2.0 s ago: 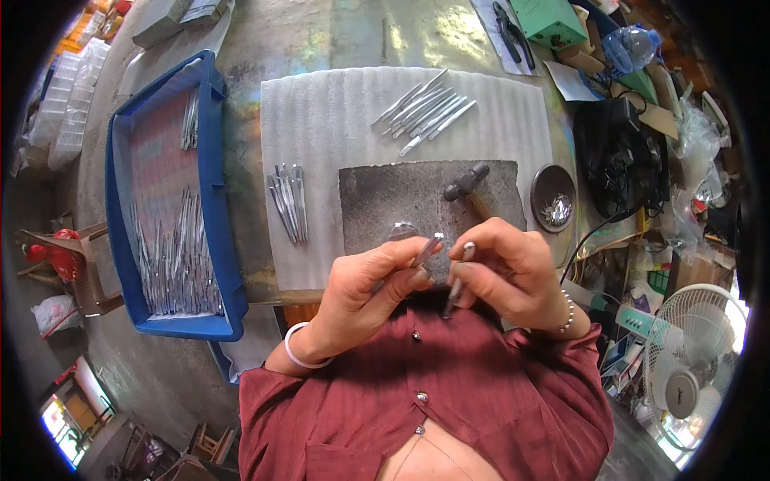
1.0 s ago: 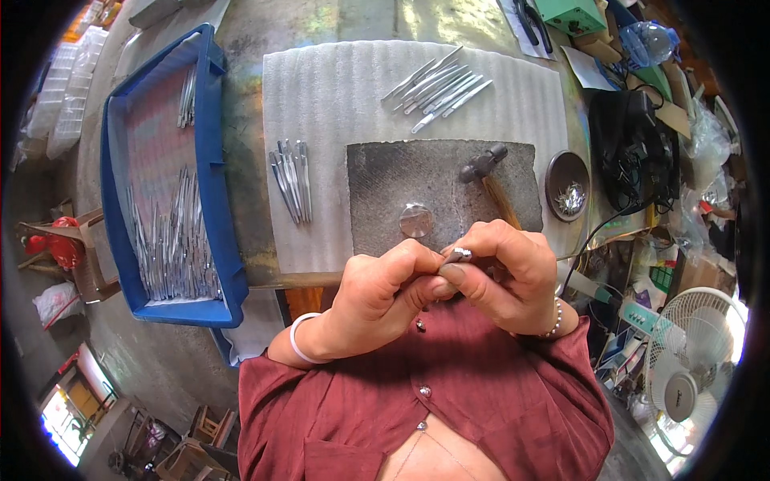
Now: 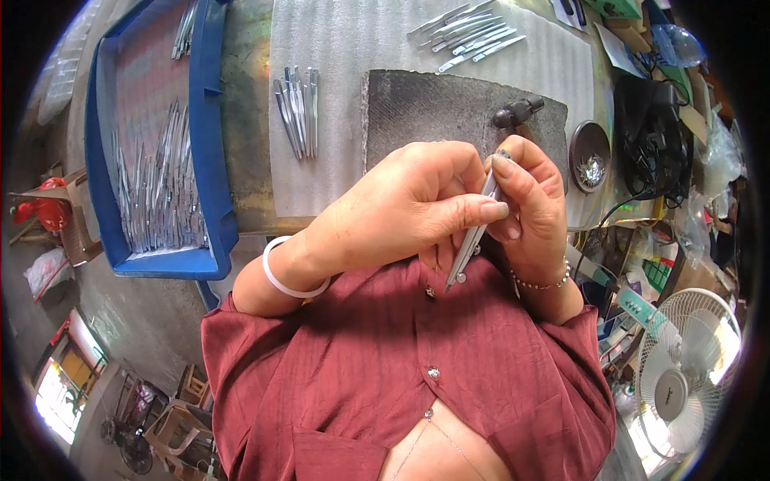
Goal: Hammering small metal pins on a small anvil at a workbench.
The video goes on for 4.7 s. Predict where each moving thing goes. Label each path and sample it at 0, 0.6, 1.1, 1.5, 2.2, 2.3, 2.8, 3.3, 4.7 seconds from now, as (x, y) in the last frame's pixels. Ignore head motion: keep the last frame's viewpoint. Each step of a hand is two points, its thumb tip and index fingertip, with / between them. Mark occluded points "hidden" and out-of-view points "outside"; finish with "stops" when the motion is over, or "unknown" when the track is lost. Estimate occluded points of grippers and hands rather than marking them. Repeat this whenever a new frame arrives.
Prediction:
metal compass leg with thumbscrew: (476, 228) (488, 221) (504, 232) (486, 241) (590, 88) (571, 82) (567, 71) stops
slim tapered metal leg: (473, 225) (493, 216) (512, 227) (503, 236) (426, 198) (413, 183) (479, 191) (446, 252) (478, 229)
left hand: (504, 207)/(482, 207) (528, 194)/(503, 201) (550, 204)/(526, 217) (531, 212)/(511, 220) (428, 174)/(422, 163) (414, 170)/(406, 152) (450, 175)/(450, 175) (448, 272)/(435, 261) (481, 240)/(478, 238)
right hand: (506, 157)/(507, 174) (528, 156)/(526, 174) (552, 178)/(544, 188) (533, 176)/(529, 192) (608, 48)/(602, 63) (575, 44)/(582, 56) (487, 229)/(493, 196) (458, 224)/(453, 224) (481, 187)/(469, 195)

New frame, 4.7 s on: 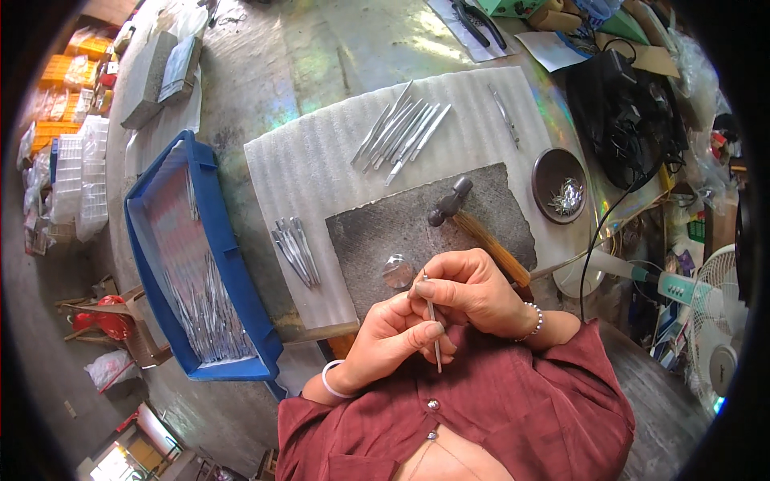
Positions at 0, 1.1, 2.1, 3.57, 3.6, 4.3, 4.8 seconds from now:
slim tapered metal leg: (432, 319) (432, 322) (387, 339) (397, 311) (390, 314) (297, 241) hidden
left hand: (435, 327)/(439, 323) (440, 331)/(437, 326) (393, 346)/(404, 341) (368, 330)/(377, 312) (355, 325)/(365, 303) (308, 234)/(295, 228) (299, 219)/(287, 210)
right hand: (425, 287)/(418, 295) (431, 289)/(428, 298) (373, 310)/(370, 315) (403, 300)/(397, 302) (407, 299)/(400, 299) (468, 273)/(465, 257) (486, 247)/(482, 207)

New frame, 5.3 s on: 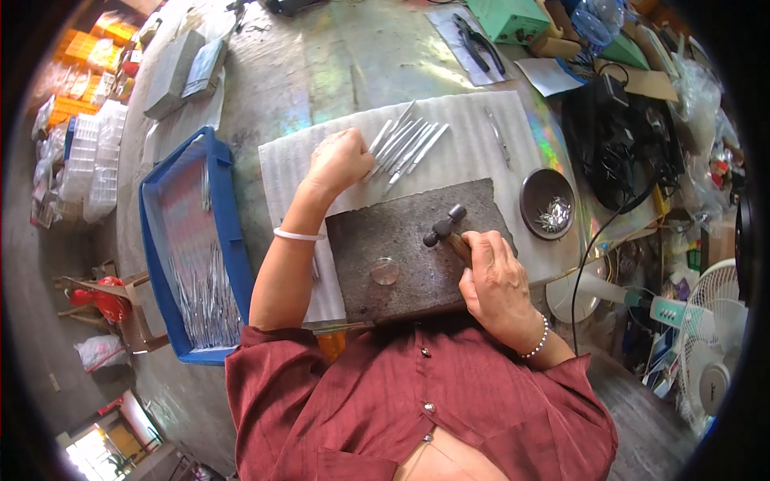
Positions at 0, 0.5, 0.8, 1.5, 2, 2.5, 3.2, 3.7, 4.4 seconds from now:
ball-peen hammer with wooden handle: (462, 249) (571, 225) (583, 211) (566, 205) (571, 203) (545, 220) (431, 284) (437, 291) (407, 274)
slim tapered metal leg: (377, 141) (323, 196) (344, 287) (350, 301) (344, 300) (329, 297) (356, 285) (356, 288) (316, 285)
tiny metal pin: hidden hidden hidden hidden (555, 204) (517, 227) (391, 297) (392, 291) (359, 296)
left hand: (365, 157)/(359, 153) (311, 200)/(306, 196) (334, 294)/(330, 291) (345, 309)/(345, 302) (361, 296)/(360, 290) (369, 296)/(369, 288) (364, 292)/(376, 286) (366, 291)/(378, 285) (329, 290)/(342, 285)
right hand: (472, 272)/(473, 235) (558, 217)/(560, 209) (571, 210)/(573, 208) (557, 204)/(563, 207) (555, 207)/(556, 196) (526, 219)/(526, 223) (394, 302)/(401, 294) (391, 301)/(401, 285) (398, 284)/(394, 252)

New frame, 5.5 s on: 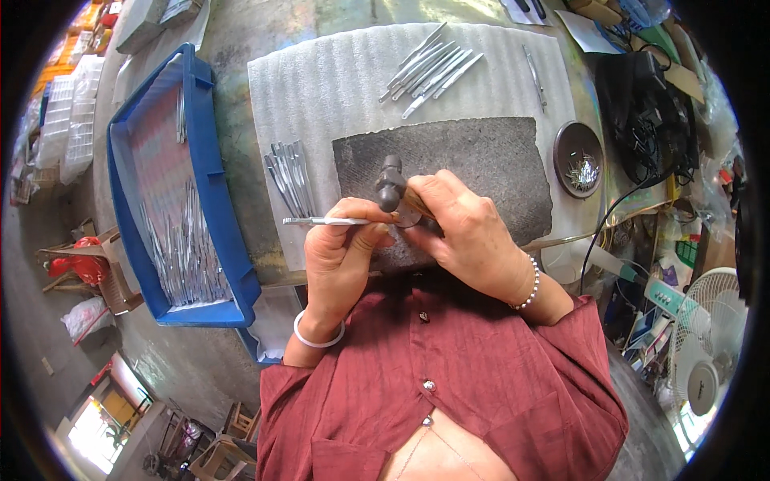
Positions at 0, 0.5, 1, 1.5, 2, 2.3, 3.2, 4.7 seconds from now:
ball-peen hammer with wooden handle: (419, 207) (465, 205) (470, 205) (476, 213) (437, 304) (520, 284) outside (469, 174)
slim tapered metal leg: (338, 221) (348, 224) (349, 223) (398, 252) (416, 246) (425, 232) (424, 232) (315, 204)
left hand: (382, 225)/(386, 216) (391, 222)/(393, 217) (389, 220)/(393, 215) (398, 232)/(409, 219) (424, 245)/(417, 223) (407, 230)/(413, 223) (405, 228)/(414, 222) (333, 207)/(351, 193)
right hand: (419, 231)/(412, 186) (443, 231)/(442, 191) (447, 227)/(447, 194) (459, 236)/(449, 201) (416, 291)/(421, 275) (509, 295)/(495, 239) (580, 421)/(589, 416) unknown

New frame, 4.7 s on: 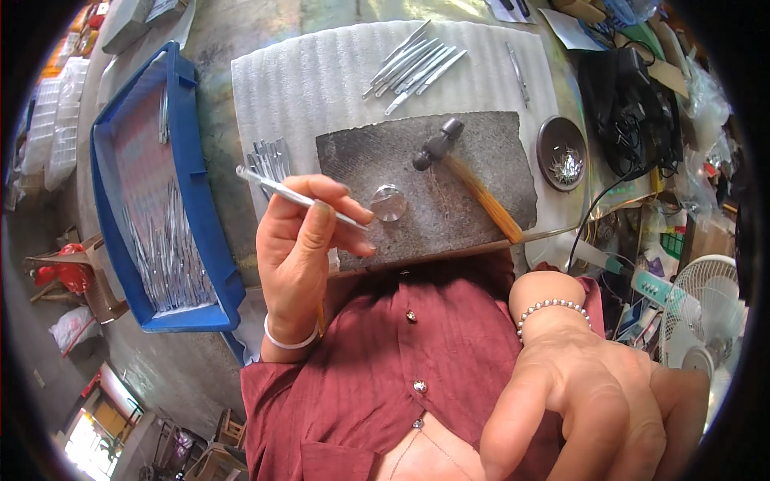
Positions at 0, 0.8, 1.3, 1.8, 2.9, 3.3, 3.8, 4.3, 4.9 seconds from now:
metal compass leg with thumbscrew: (517, 75) (536, 73) (431, 234) (411, 232) (423, 269) (439, 268) (454, 282) (451, 285) (443, 273)
slim tapered metal leg: (301, 200) (341, 221) (400, 225) (397, 237) (414, 268) (432, 267) (454, 281) (449, 284) (437, 273)
left hand: (319, 203)/(337, 188) (353, 235)/(357, 200) (396, 239)/(398, 218) (402, 253)/(394, 237) (425, 237)/(419, 243) (449, 234)/(438, 248) (462, 239)/(451, 258) (460, 241)/(449, 261) (449, 224)/(442, 249)

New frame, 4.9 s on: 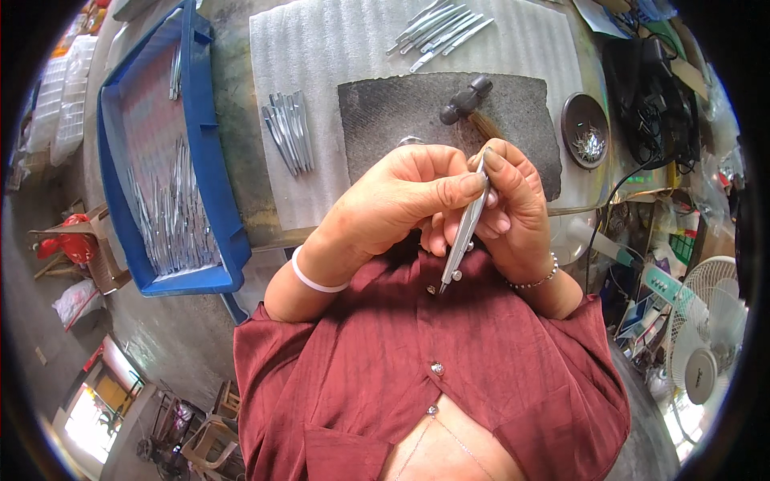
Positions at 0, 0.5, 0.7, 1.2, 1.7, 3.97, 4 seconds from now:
metal compass leg with thumbscrew: (466, 231) (453, 229) (524, 162) (540, 88) (544, 46) stops
slim tapered metal leg: (462, 226) (451, 224) (429, 221) (372, 190) (451, 221) (453, 244) (453, 243)
left hand: (478, 173)/(468, 202) (477, 190)/(455, 203) (443, 193)/(432, 197) (355, 181)/(352, 174) (442, 236)/(438, 228) (464, 257)/(453, 235) (463, 256)/(453, 234)
right hand: (497, 154)/(493, 173) (486, 161)/(482, 176) (554, 90)/(535, 112) (532, 35)/(531, 15) (455, 200)/(447, 199) (467, 196)/(441, 210) (466, 196)/(440, 209)

